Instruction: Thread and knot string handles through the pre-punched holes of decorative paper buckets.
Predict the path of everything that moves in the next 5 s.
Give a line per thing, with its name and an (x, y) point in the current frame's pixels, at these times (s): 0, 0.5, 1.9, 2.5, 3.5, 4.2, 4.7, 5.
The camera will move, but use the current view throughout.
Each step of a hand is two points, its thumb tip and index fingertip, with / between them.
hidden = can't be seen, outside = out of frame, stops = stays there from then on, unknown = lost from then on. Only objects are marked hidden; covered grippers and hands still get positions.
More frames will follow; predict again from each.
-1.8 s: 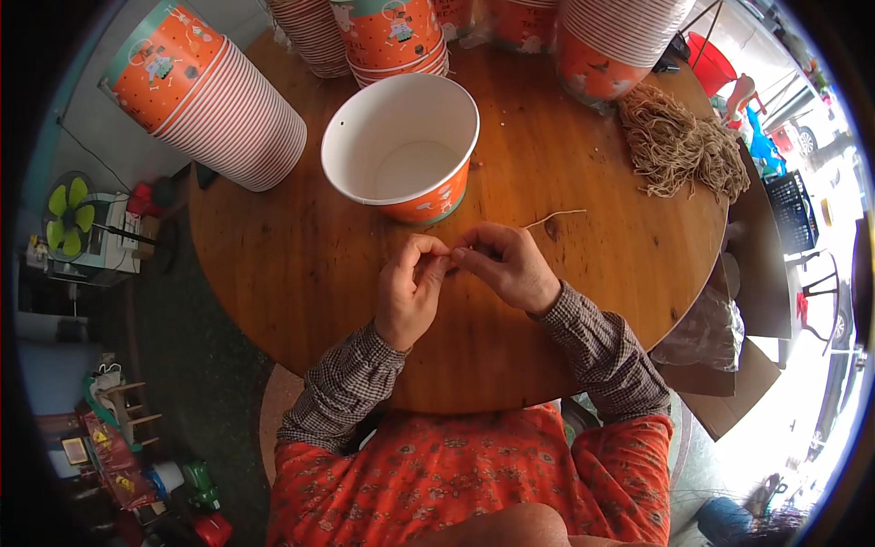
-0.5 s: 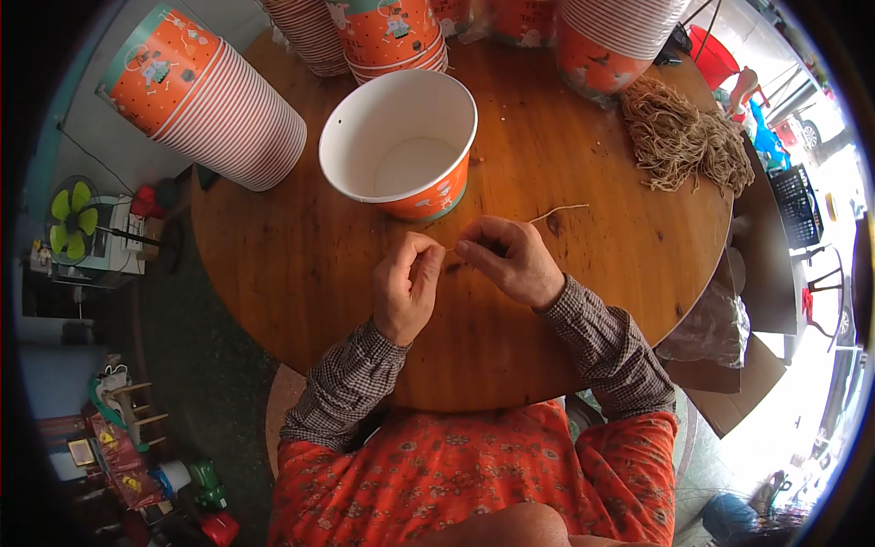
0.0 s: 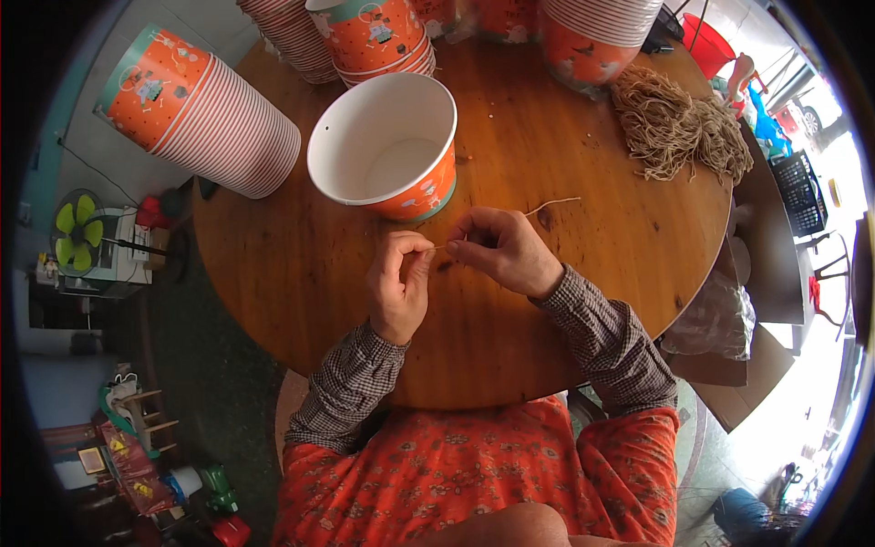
orange paper bucket with white interior: (386, 148) (394, 139) (417, 158) (384, 188) (395, 192) (413, 187) stops
piece of tan string: (485, 235) (498, 237) (487, 254) (481, 254) (491, 249) (494, 249) (506, 239) (494, 243)
left hand: (426, 249)/(424, 246) (431, 176)/(418, 140) (457, 222)/(457, 209) (436, 206)/(446, 200) (439, 175)/(437, 171) (469, 194)/(470, 187) (500, 213)/(495, 215) (491, 199)/(488, 206)
right hand: (453, 249)/(457, 247) (500, 173)/(499, 184) (474, 211)/(482, 206) (460, 211)/(461, 215) (477, 206)/(479, 192) (496, 202)/(497, 190) (527, 191)/(526, 177) (510, 198)/(511, 184)

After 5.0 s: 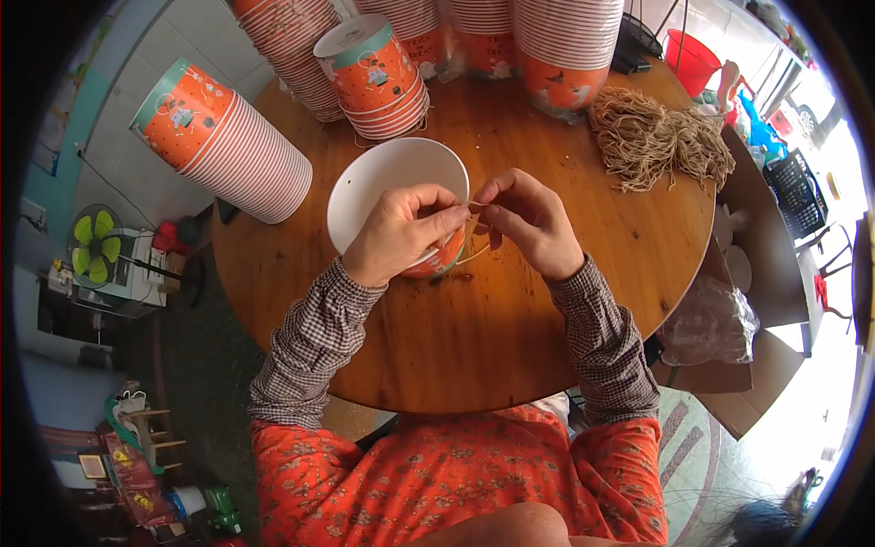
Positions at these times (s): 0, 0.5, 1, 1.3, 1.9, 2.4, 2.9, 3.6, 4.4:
piece of tan string: (470, 252) (470, 249) (467, 244) (473, 244) (472, 248) (468, 241) (488, 239) (478, 240) (477, 245)
left hand: (465, 214)/(465, 221) (458, 212)/(463, 215) (453, 208)/(457, 208) (455, 213)/(455, 214) (458, 206)/(459, 208) (446, 201)/(449, 202) (450, 206)/(454, 213) (455, 203)/(464, 208) (445, 201)/(450, 197)
right hand: (481, 212)/(483, 200) (480, 213)/(480, 202) (480, 216)/(479, 202) (493, 202)/(493, 193) (474, 188)/(474, 181) (467, 215)/(467, 207) (490, 186)/(491, 192) (467, 199)/(463, 195) (464, 209)/(467, 209)

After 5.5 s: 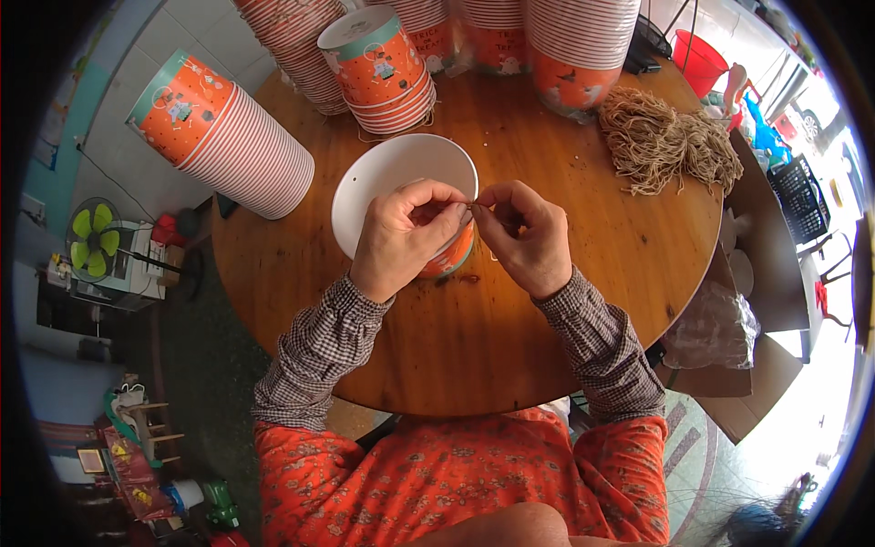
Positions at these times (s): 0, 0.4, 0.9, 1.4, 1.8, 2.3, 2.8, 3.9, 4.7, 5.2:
piece of tan string: (485, 243) (480, 234) (481, 235) (476, 237) (483, 248) (489, 252) (486, 251) (485, 250) (495, 250) (501, 254)
left hand: (461, 210)/(460, 205) (457, 215)/(458, 207) (449, 209)/(458, 208) (442, 200)/(457, 206) (447, 196)/(460, 201) (459, 201)/(466, 209) (469, 208)/(478, 211) (463, 209)/(472, 210) (471, 219)/(470, 220) (482, 220)/(482, 211)
right hand: (479, 210)/(486, 209) (477, 219)/(485, 209) (472, 214)/(475, 211) (472, 210)/(469, 214) (475, 214)/(482, 199) (500, 189)/(497, 190) (477, 215)/(483, 205) (492, 196)/(484, 199) (503, 189)/(503, 197) (492, 202)/(492, 204)

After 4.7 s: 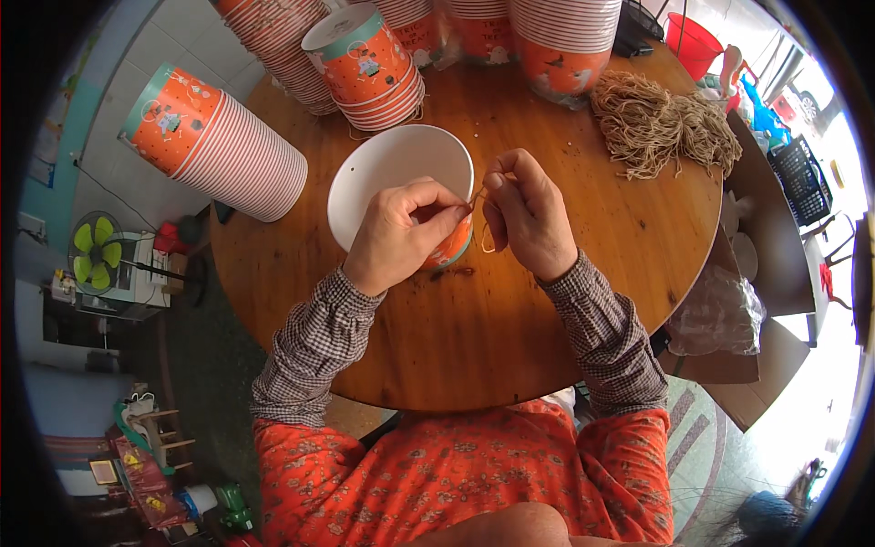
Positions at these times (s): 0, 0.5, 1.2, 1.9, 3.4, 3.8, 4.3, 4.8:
orange paper bucket with white interior: (401, 194) (401, 194) (401, 194) (401, 194) (435, 260) (352, 261) (362, 224) (362, 224)
piece of tan string: (485, 242) (490, 245) (491, 235) (508, 244) (585, 82) (421, 234) (374, 191) (405, 179)
left hand: (459, 212)/(458, 212) (469, 212)/(469, 203) (466, 224)/(469, 211) (440, 234)/(435, 228) (351, 255)/(344, 262) (319, 207)/(320, 190) (403, 212)/(403, 186) (420, 219)/(436, 222)
right hand: (490, 179)/(490, 187) (478, 193)/(479, 195) (486, 197)/(486, 180) (511, 198)/(508, 165) (714, 25)/(683, 7) (539, 109)/(517, 105) (420, 142)/(403, 127) (491, 163)/(484, 151)

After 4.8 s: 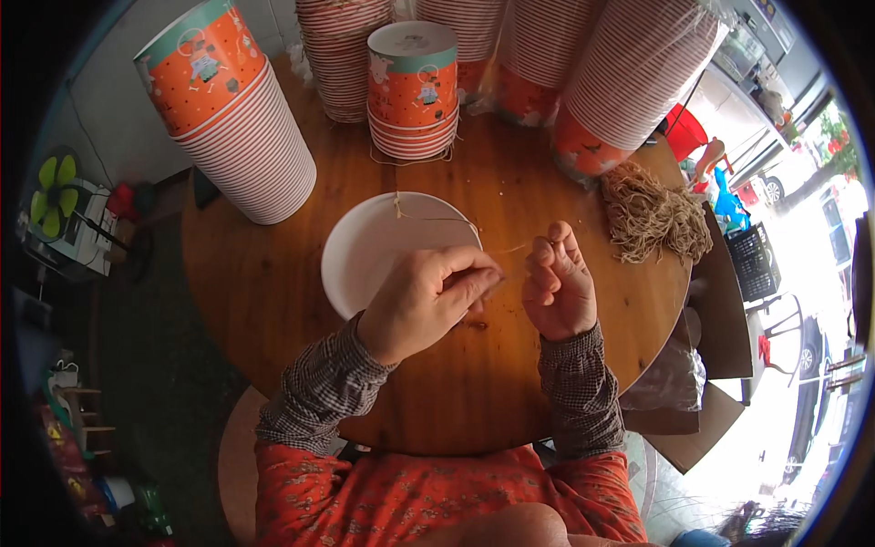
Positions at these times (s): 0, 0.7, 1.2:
piece of tan string: (479, 237) (489, 254) (488, 246)
left hand: (496, 284)/(501, 286) (487, 286)/(493, 281) (480, 283)/(489, 271)
right hand: (560, 244)/(557, 232) (546, 252)/(543, 248) (513, 267)/(512, 247)

